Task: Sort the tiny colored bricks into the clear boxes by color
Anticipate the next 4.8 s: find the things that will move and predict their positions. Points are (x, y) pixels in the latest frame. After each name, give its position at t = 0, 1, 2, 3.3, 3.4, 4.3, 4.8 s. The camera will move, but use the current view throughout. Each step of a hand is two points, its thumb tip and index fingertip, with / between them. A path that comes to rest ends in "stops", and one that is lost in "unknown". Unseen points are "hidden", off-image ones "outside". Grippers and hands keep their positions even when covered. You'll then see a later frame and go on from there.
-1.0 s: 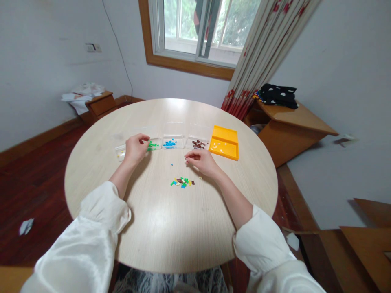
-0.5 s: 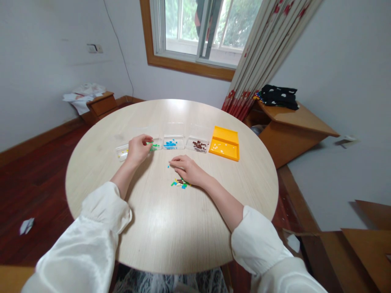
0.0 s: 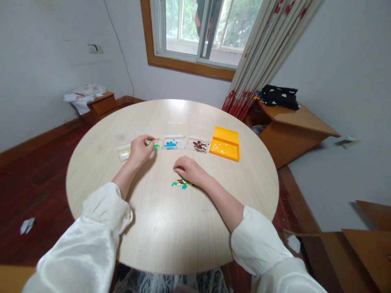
tiny blue brick: (172, 161) (176, 150) (171, 144) hidden hidden hidden hidden
tiny yellow brick: hidden hidden (175, 180) (129, 148) (125, 149) hidden hidden
left hand: (154, 143)/(155, 141) (178, 151)/(177, 151) (170, 146)/(173, 144) (135, 146)/(137, 145) (128, 148)/(132, 146) (126, 153)/(131, 152) (157, 164)/(162, 161)
right hand: (175, 170)/(174, 172) (182, 158)/(179, 157) (180, 179)/(175, 183) (187, 175)/(182, 177) (188, 177)/(184, 179) (187, 173)/(188, 171) (186, 173)/(188, 168)

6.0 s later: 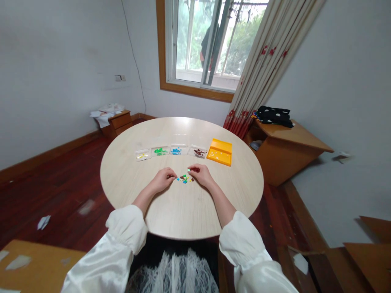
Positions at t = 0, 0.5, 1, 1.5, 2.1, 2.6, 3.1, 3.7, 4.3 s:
tiny green brick: (188, 171) (189, 170) (189, 168) (185, 163) (180, 164) (157, 156) (157, 150) hidden hidden
tiny green brick: (177, 177) (168, 160) (160, 145) hidden hidden hidden hidden hidden hidden
tiny green brick: hidden hidden hidden hidden hidden hidden (185, 176) (186, 171) (186, 166)
left hand: (175, 178)/(178, 179) (169, 172)/(171, 174) (160, 144)/(162, 144) (178, 162)/(178, 161) (181, 166)/(179, 165) (162, 155)/(163, 155) (158, 150)/(158, 150) (169, 154)/(171, 155) (185, 167)/(188, 166)
right hand: (188, 172)/(187, 170) (189, 172)/(188, 170) (189, 171)/(189, 170) (186, 164)/(188, 164) (185, 167)/(184, 166) (186, 176)/(182, 175) (187, 176)/(184, 177) (189, 169)/(189, 168) (186, 167)/(191, 164)

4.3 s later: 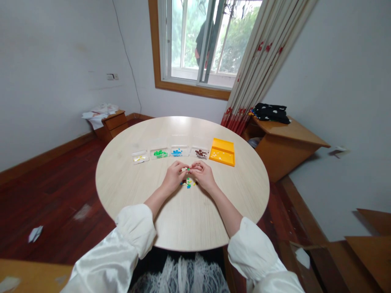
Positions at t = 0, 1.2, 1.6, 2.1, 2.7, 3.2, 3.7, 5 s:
tiny green brick: (188, 169) (156, 152) (155, 153) hidden hidden hidden hidden hidden
tiny green brick: hidden hidden (189, 178) (191, 175) (189, 172) (188, 170) (163, 154) hidden
tiny yellow brick: hidden hidden hidden hidden hidden hidden (190, 179) (191, 170)
left hand: (187, 171)/(190, 169) (156, 154)/(158, 152) (156, 152)/(158, 152) (180, 164)/(181, 164) (187, 173)/(188, 174) (186, 172)/(188, 172) (164, 157)/(167, 156) (185, 169)/(188, 166)
right hand: (189, 171)/(193, 167) (190, 179)/(186, 181) (190, 178)/(188, 180) (191, 172)/(189, 174) (188, 171)/(192, 169) (188, 171)/(190, 169) (191, 177)/(189, 178) (191, 171)/(192, 171)

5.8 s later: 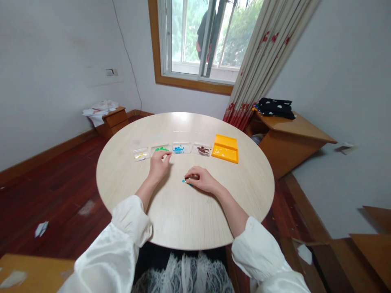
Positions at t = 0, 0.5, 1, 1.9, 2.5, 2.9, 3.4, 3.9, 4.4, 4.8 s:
tiny yellow brick: (169, 154) (139, 154) (140, 155) (140, 154) hidden hidden hidden hidden hidden hidden
tiny brown brick: hidden hidden hidden (185, 178) (189, 173) (190, 170) (190, 168) (189, 167) (196, 161) (207, 143)
left hand: (170, 155)/(172, 155) (138, 154)/(141, 154) (138, 157)/(141, 156) (138, 155)/(141, 154) (140, 154)/(141, 153) (177, 164)/(178, 166) (190, 168)/(188, 170) (192, 168)/(190, 170) (181, 162)/(180, 165) (181, 161)/(180, 166)
right hand: (186, 181)/(185, 180) (188, 181)/(186, 182) (189, 182)/(188, 182) (189, 179)/(188, 179) (189, 175)/(189, 173) (192, 171)/(191, 169) (192, 169)/(193, 166) (191, 170)/(188, 167) (197, 164)/(193, 161) (205, 146)/(203, 143)

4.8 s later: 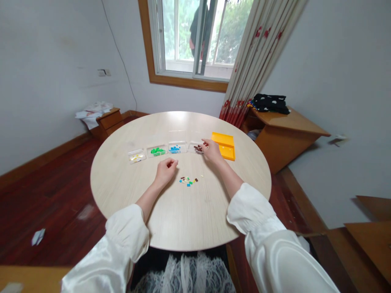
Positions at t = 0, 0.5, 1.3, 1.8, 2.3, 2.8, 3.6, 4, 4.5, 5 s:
tiny brown brick: (183, 177) (183, 177) (183, 166) (183, 164) (185, 163) (201, 148) hidden hidden hidden hidden
tiny brown brick: (196, 180) (196, 180) (196, 180) (196, 180) (196, 180) (196, 180) (196, 180) (196, 179) (193, 167) (195, 160)
left hand: (177, 161)/(177, 166) (183, 177)/(184, 177) (181, 165)/(182, 167) (182, 165)/(182, 165) (184, 164)/(182, 163) (182, 162)/(181, 160) (185, 180)/(186, 181) (184, 180)/(184, 182) (183, 181)/(184, 183) (185, 171)/(182, 173)
right hand: (201, 145)/(199, 141) (193, 165)/(190, 165) (185, 165)/(183, 170) (184, 166)/(184, 166) (187, 164)/(185, 163) (202, 149)/(202, 144) (193, 174)/(192, 174) (198, 184)/(194, 180) (192, 168)/(192, 170) (194, 162)/(193, 159)

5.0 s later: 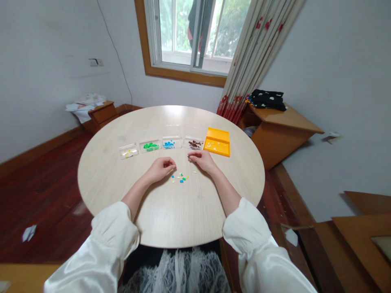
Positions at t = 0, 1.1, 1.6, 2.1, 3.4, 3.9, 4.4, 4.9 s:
tiny brown brick: (189, 156) (195, 147) (184, 153) (175, 160) (185, 159) (193, 144) hidden hidden
left hand: (178, 167)/(175, 169) (172, 156)/(168, 153) (175, 158)/(170, 155) (178, 163)/(173, 159) (175, 158)/(171, 158) (174, 158)/(171, 158) (173, 156)/(170, 157) (171, 155)/(168, 158)
right hand: (188, 158)/(187, 155) (199, 146)/(198, 140) (184, 155)/(181, 152) (173, 163)/(172, 161) (186, 160)/(183, 160) (193, 149)/(192, 143) (193, 149)/(191, 141) (180, 175)/(177, 175)

